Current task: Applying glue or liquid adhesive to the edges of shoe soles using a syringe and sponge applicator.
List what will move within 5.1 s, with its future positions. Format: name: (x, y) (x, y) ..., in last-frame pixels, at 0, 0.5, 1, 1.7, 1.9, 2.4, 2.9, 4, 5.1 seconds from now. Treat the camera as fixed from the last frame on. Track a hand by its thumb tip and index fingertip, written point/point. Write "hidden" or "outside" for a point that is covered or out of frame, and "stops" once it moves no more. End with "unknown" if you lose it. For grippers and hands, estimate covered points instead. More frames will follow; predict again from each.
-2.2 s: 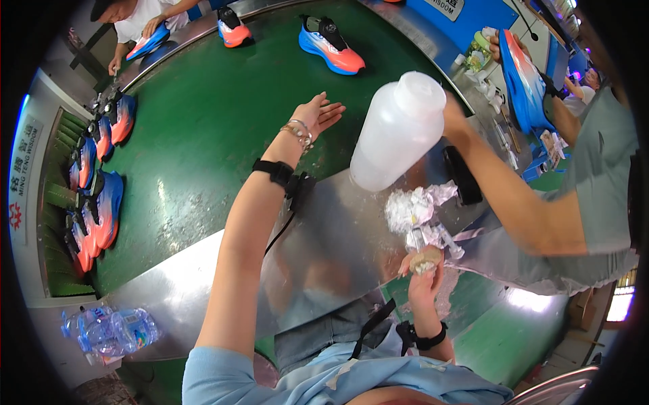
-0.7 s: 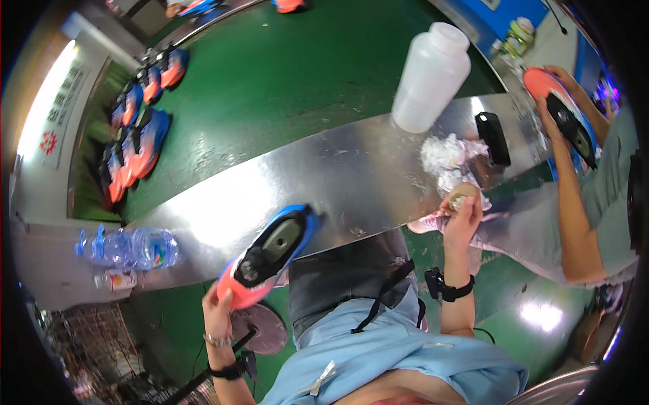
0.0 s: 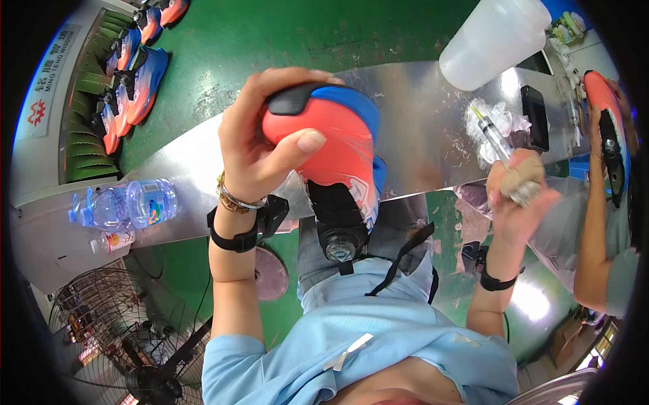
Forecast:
coral and blue sneaker: (333, 157) (352, 143) (337, 132) (304, 146) (300, 147) (298, 154) (297, 154) (326, 193) (351, 189)
glue syringe with sponge: (506, 157) (498, 180) (473, 166) (405, 174) (396, 177) (409, 190) (414, 189) (392, 199) (451, 247)
left hand: (321, 132)/(307, 73) (381, 163)/(357, 73) (343, 131)/(314, 52) (197, 95)/(215, 80) (218, 83)/(229, 58) (205, 82)/(230, 83) (209, 94)/(225, 96) (325, 270)/(320, 239) (375, 237)/(392, 200)
right hand: (557, 194)/(514, 172) (606, 238)/(537, 211) (578, 244)/(505, 194) (484, 194)/(412, 185) (465, 191)/(402, 190) (473, 188)/(421, 201) (464, 189)/(421, 200) (434, 187)/(392, 201) (515, 257)/(460, 260)

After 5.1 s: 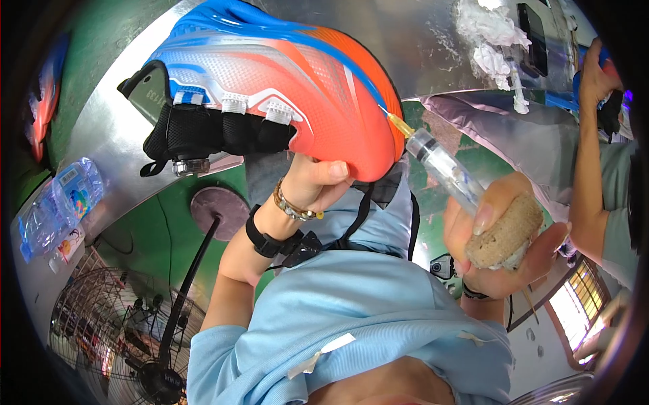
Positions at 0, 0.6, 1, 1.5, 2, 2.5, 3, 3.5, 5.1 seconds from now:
coral and blue sneaker: (274, 96) (291, 76) (291, 68) (293, 18) (288, 15) outside hidden hidden hidden
glue syringe with sponge: (467, 192) (497, 190) (490, 186) (468, 173) (442, 176) (517, 122) (479, 87) (472, 75) (482, 77)
left hand: (336, 170)/(356, 111) (369, 116)/(389, 68) (379, 89)/(398, 49) (387, 20)/(400, 22) (381, 9)/(400, 28) outside (54, 77)/(54, 79) (209, 145)/(199, 118) unknown
right hand: (568, 230)/(478, 212) (576, 253)/(506, 220) (562, 279)/(496, 217) (475, 313)/(460, 200) (428, 292)/(429, 202) (527, 172)/(504, 129) (500, 86)/(484, 80) (481, 82)/(470, 73) (480, 99)/(475, 80)

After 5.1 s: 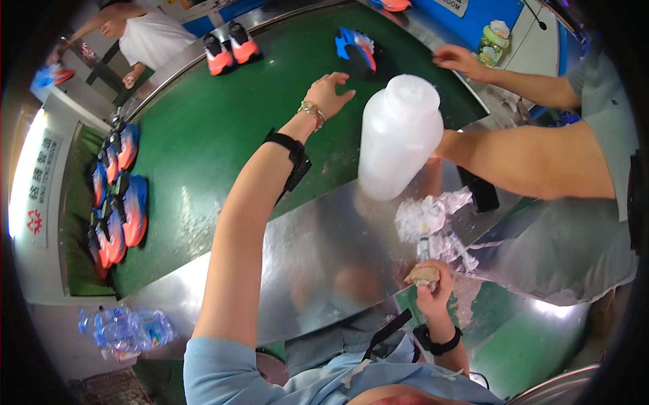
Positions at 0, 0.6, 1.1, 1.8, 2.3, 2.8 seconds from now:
coral and blue sneaker: (356, 50) (353, 43) (295, 103) (242, 323) (256, 356) (244, 361)
glue syringe with sponge: (424, 263) (428, 257) (430, 268) (437, 261) (410, 328) (366, 345)
left hand: (351, 94)/(346, 77) (371, 66)/(360, 47) (263, 112)/(266, 108) (188, 332)/(168, 309) (253, 324)/(235, 281) (269, 341)/(254, 281)
right hand: (420, 284)/(423, 264) (426, 281)/(427, 262) (431, 291)/(427, 268) (442, 266)/(435, 255) (475, 360)/(426, 337) (448, 387)/(383, 368)

